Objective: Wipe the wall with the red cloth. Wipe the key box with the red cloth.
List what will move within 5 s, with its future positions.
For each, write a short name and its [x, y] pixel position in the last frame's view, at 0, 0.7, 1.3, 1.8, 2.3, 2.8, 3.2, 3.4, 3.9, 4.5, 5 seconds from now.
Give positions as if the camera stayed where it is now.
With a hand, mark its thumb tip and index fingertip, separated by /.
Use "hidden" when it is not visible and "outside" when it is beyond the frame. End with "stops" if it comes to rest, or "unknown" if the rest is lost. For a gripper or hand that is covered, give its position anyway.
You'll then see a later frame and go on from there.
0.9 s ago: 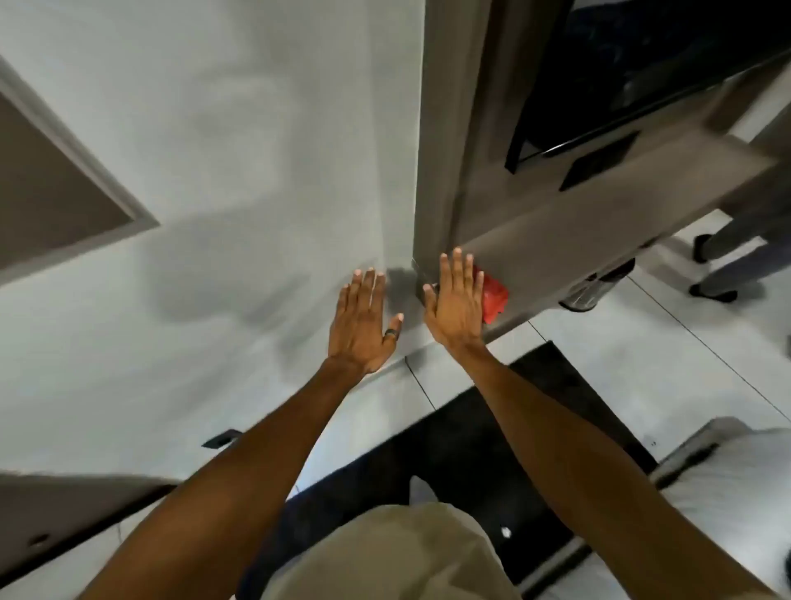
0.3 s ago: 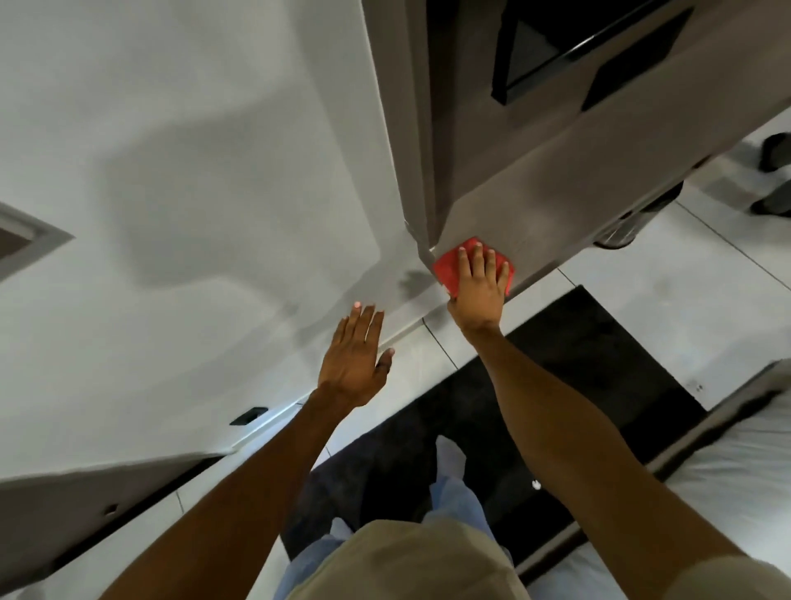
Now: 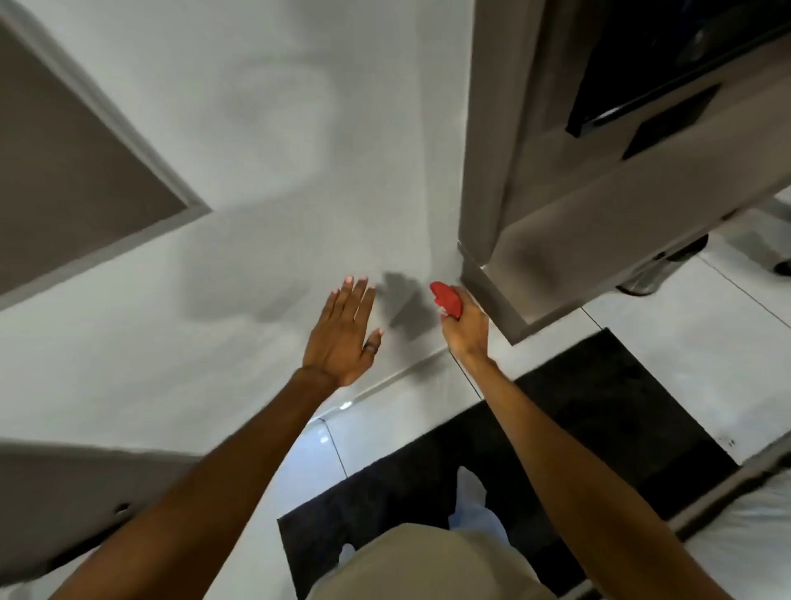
red cloth: [447, 299] outside outside outside outside outside outside outside outside outside outside
left hand: [381, 328]/[369, 284] outside outside outside outside outside outside outside outside outside outside
right hand: [447, 317]/[446, 288] outside outside outside outside outside outside outside outside outside outside

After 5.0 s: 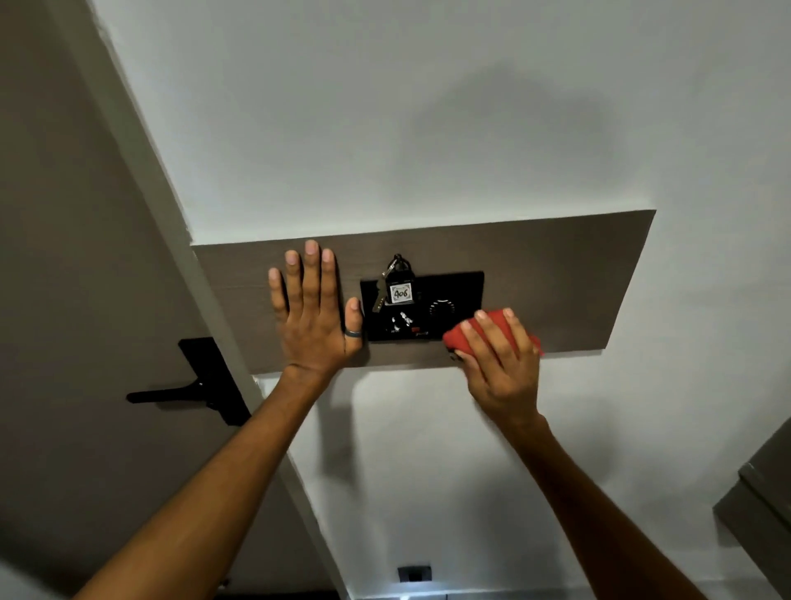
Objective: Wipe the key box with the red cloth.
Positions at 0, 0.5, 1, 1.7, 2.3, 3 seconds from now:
red cloth: [491, 334] [407, 317] [418, 318] [421, 324] [461, 308] [478, 321]
left hand: [347, 293]/[317, 249] [346, 295]/[319, 251] [343, 294]/[317, 251] [344, 294]/[318, 249] [346, 294]/[320, 249] [354, 306]/[328, 266]
right hand: [463, 337]/[473, 314] [371, 316]/[386, 282] [393, 316]/[407, 280] [382, 336]/[382, 302] [436, 304]/[443, 271] [456, 327]/[458, 301]

